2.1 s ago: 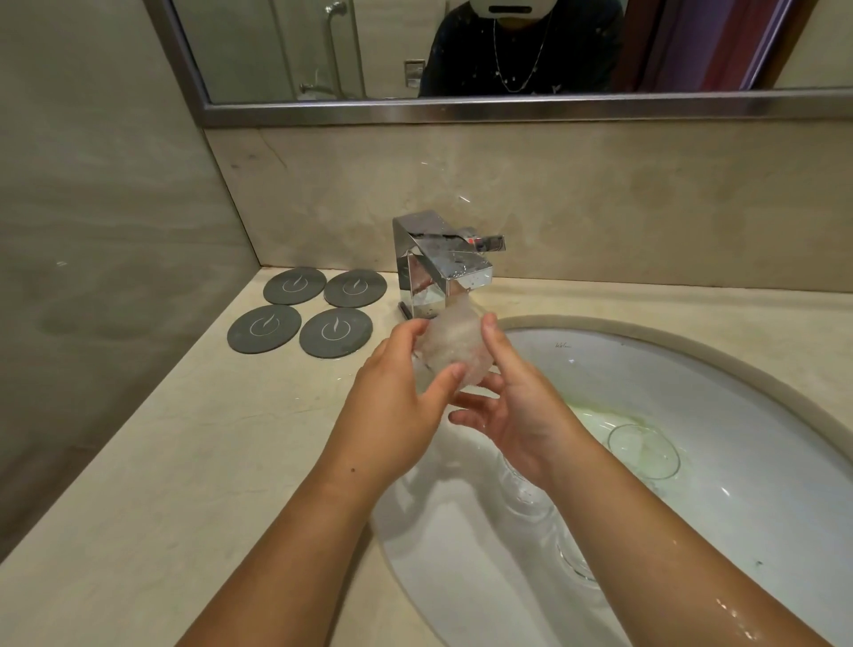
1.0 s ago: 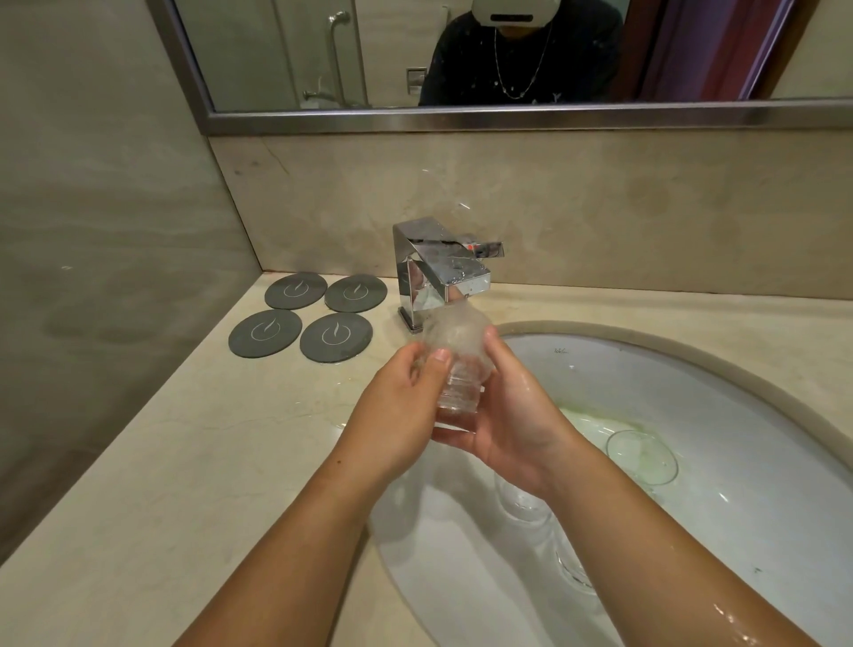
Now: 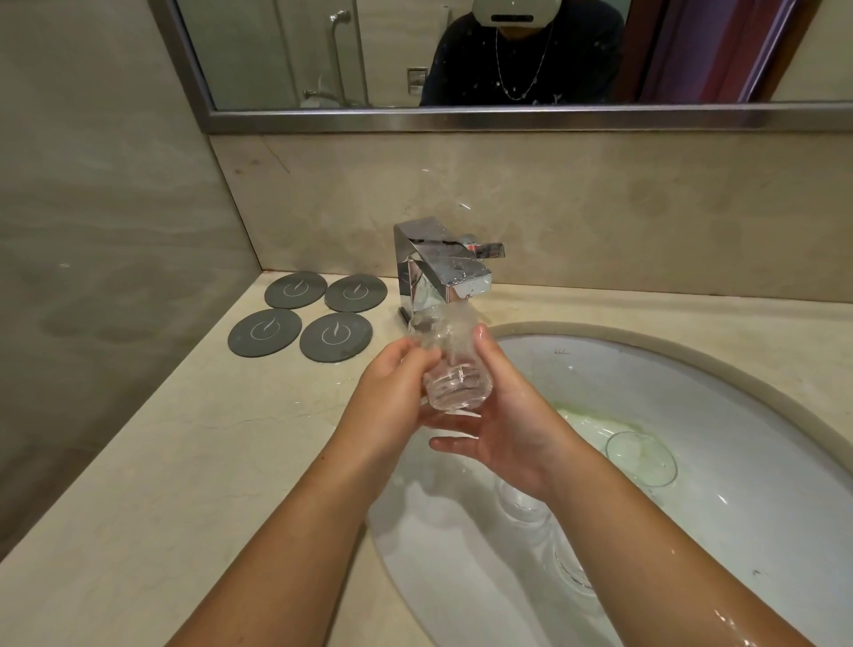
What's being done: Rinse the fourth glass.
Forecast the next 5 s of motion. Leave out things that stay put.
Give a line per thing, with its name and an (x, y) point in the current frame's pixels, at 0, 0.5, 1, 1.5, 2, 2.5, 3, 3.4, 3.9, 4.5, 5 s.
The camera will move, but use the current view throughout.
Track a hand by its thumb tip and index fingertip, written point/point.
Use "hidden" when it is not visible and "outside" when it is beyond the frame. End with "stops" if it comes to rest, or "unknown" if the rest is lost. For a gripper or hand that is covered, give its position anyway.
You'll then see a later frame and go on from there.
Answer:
clear drinking glass: (453, 363) (451, 359) (455, 365) (456, 372) (454, 363) (445, 359) (439, 349) (463, 377) (461, 370) (466, 374) (488, 352)
left hand: (434, 356)/(449, 350) (457, 350)/(432, 317) (478, 404)/(430, 309) (484, 409)/(437, 336) (484, 407)/(441, 324) (482, 396)/(432, 324) (474, 384)/(429, 345) (479, 395)/(448, 354) (484, 400)/(485, 383) (478, 374)/(477, 356) (474, 374)/(458, 334)
right hand: (471, 327)/(417, 372) (481, 318)/(414, 355) (475, 354)/(441, 354) (522, 340)/(492, 343) (484, 404)/(439, 397) (468, 389)/(451, 394) (470, 388)/(462, 295) (443, 413)/(459, 344) (465, 406)/(467, 330) (453, 410)/(451, 339) (457, 389)/(475, 336)

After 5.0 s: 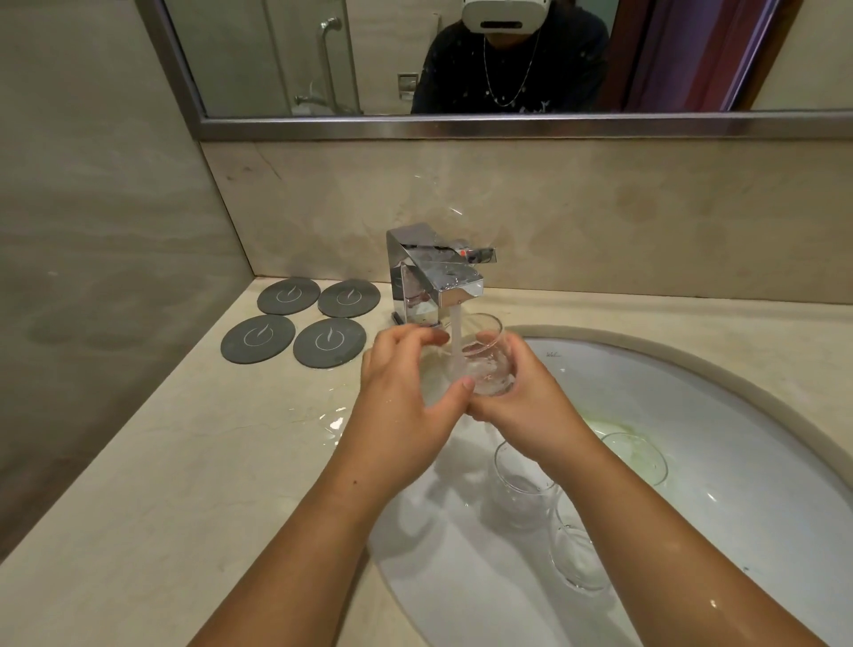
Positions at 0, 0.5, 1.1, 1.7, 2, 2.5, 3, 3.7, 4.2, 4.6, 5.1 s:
clear drinking glass: (481, 356) (459, 358) (441, 375) (450, 383) (458, 365) (454, 371) (449, 368) (469, 396) (464, 385) (459, 365) (459, 379)
left hand: (467, 378)/(451, 338) (471, 367)/(455, 340) (457, 351)/(434, 367) (430, 342)/(461, 376) (466, 382)/(441, 357) (462, 407)/(435, 342) (464, 386)/(422, 325) (444, 362)/(433, 345) (438, 365)/(431, 348) (444, 374)/(436, 338) (453, 389)/(467, 382)
right hand: (451, 393)/(468, 340) (437, 406)/(438, 353) (485, 375)/(464, 328) (469, 350)/(467, 366) (474, 346)/(490, 365) (462, 346)/(461, 360) (443, 400)/(458, 320) (468, 357)/(440, 374) (458, 371)/(473, 328) (452, 400)/(469, 303) (447, 407)/(458, 314)

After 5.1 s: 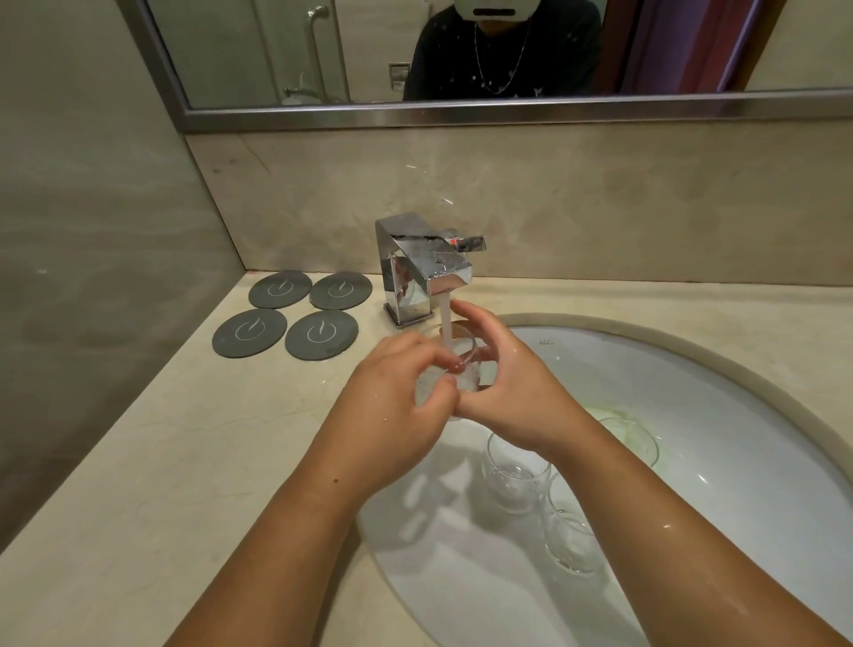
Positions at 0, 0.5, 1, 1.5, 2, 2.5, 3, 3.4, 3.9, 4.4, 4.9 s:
clear drinking glass: (449, 367) (437, 357) (441, 385) (452, 500) (468, 512) (510, 550) (507, 541) (517, 544) stops
left hand: (444, 377)/(457, 370) (462, 377)/(456, 409) (402, 327)/(418, 318) (399, 349)/(415, 343) (415, 352)/(431, 346) (437, 375)/(451, 367) (455, 385)/(468, 377) (451, 389)/(462, 379) (442, 369)/(440, 337) (456, 394)/(442, 356) (746, 505)/(702, 436)
right hand: (439, 396)/(448, 302) (438, 408)/(427, 317) (426, 386)/(433, 333) (432, 458)/(432, 510) (459, 547)/(445, 413) (502, 569)/(489, 470) (496, 560)/(492, 459) (499, 496)/(491, 432) (490, 289)/(466, 242) (508, 331)/(494, 275) (852, 550)/(806, 479)

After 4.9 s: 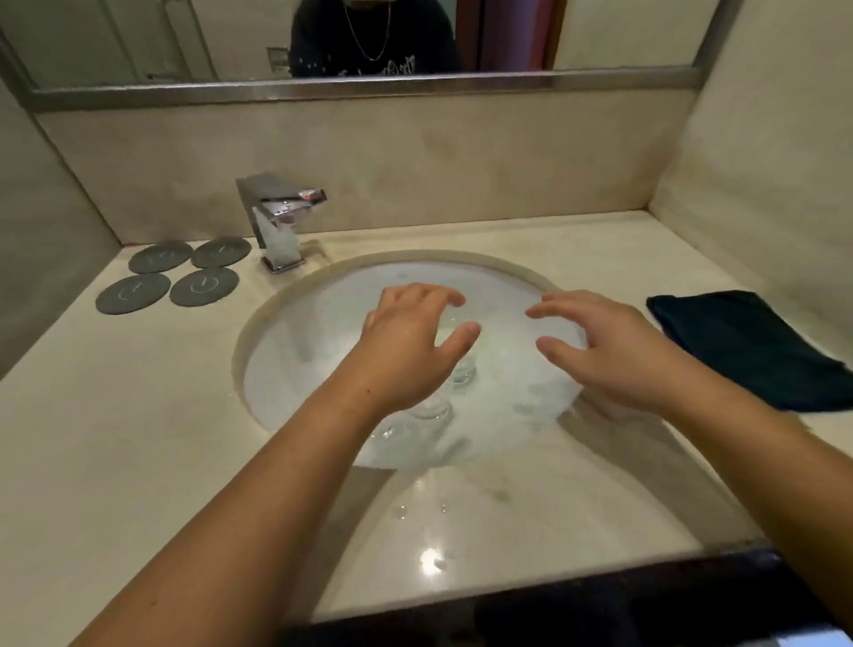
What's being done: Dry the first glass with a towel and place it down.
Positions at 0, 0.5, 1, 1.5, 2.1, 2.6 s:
dark blue towel: (749, 347) (769, 343) (708, 314) (557, 373) (509, 334) (562, 329)
left hand: (473, 320)/(464, 295) (576, 343)/(567, 323) (541, 330)/(538, 307) (468, 302)/(482, 299) (474, 242)/(486, 243) (535, 257)/(538, 255)
right hand: (538, 340)/(524, 311) (692, 375)/(711, 348) (708, 268)/(698, 295) (579, 313)/(524, 312) (534, 316)/(483, 319) (537, 320)/(527, 343)

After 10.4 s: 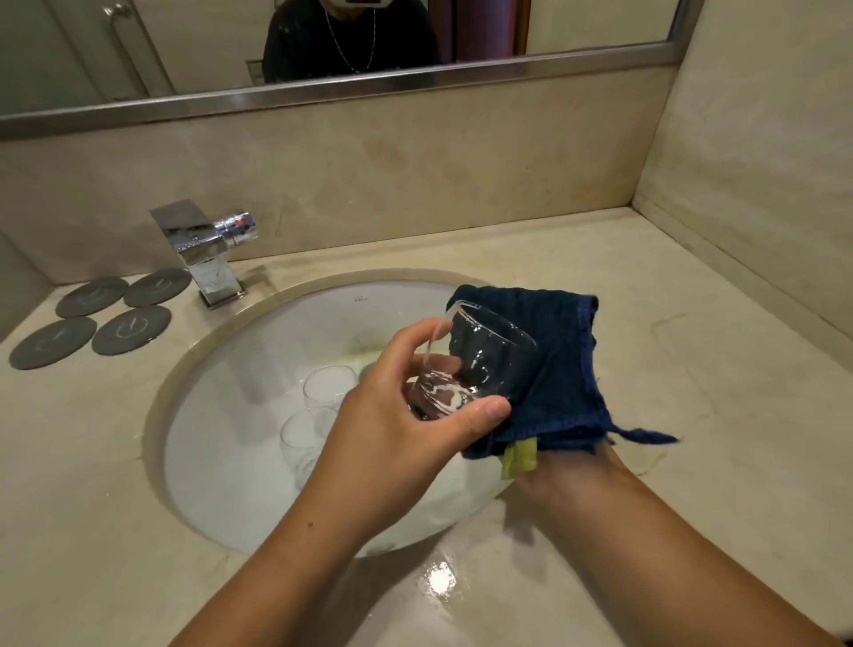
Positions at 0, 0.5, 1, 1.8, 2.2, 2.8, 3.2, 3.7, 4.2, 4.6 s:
clear drinking glass: (473, 363) (366, 392) (389, 361) (360, 386) (379, 385) (377, 373) (389, 384) (357, 378) (371, 365) (364, 368)
dark blue towel: hidden hidden (492, 384) (432, 402) (452, 396) (421, 396) (437, 392) (398, 391) (420, 371) (417, 371)
left hand: (509, 416)/(460, 320) (387, 446)/(399, 349) (396, 390)/(371, 329) (380, 427)/(363, 345) (399, 453)/(382, 346) (324, 328)/(382, 376) (399, 406)/(388, 337) (348, 335)/(364, 367) (362, 347)/(375, 322) (375, 360)/(357, 353)

